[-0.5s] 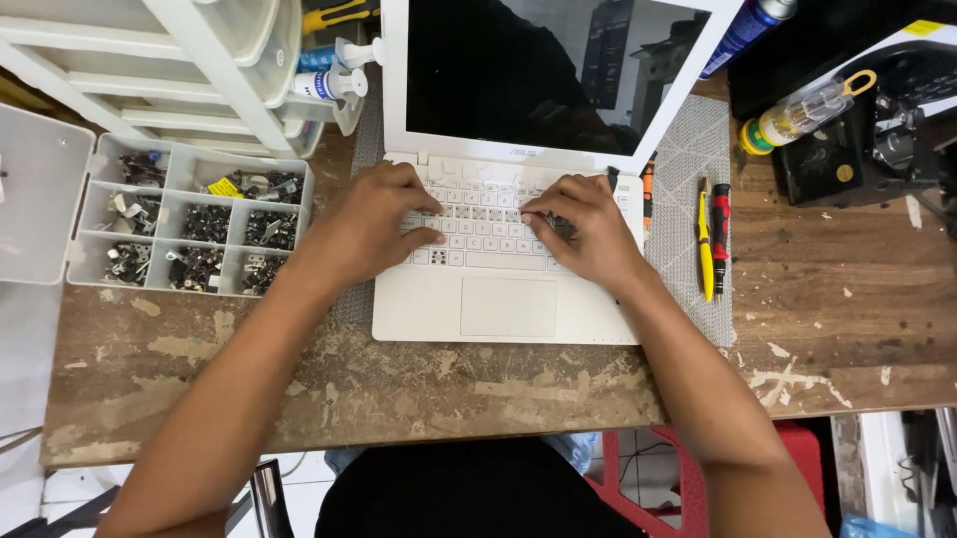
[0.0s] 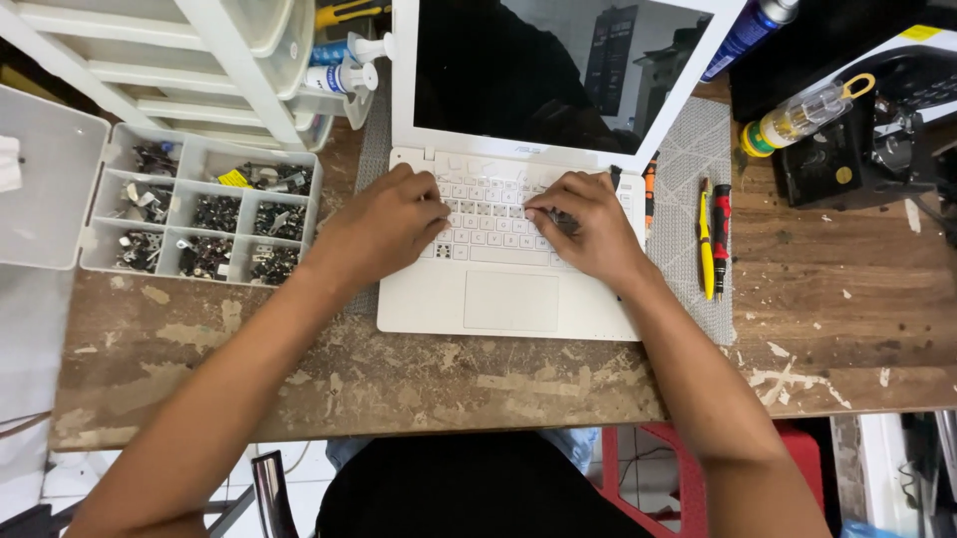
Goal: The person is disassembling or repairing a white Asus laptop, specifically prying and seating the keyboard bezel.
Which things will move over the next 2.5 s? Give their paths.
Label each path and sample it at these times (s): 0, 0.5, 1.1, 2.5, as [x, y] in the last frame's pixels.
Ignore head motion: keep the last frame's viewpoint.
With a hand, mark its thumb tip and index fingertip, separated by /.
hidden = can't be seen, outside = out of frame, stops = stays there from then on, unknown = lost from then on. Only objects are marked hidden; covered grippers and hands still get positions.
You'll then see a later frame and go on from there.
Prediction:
small black pry tool: [562, 220] [562, 221] [617, 189] [613, 178]
left hand: [440, 226]/[439, 219] [443, 222]/[443, 211] [443, 195]/[449, 186] [466, 225]/[495, 222]
right hand: [531, 212]/[527, 209] [532, 212]/[525, 208] [601, 174]/[600, 169] [615, 201]/[614, 164]

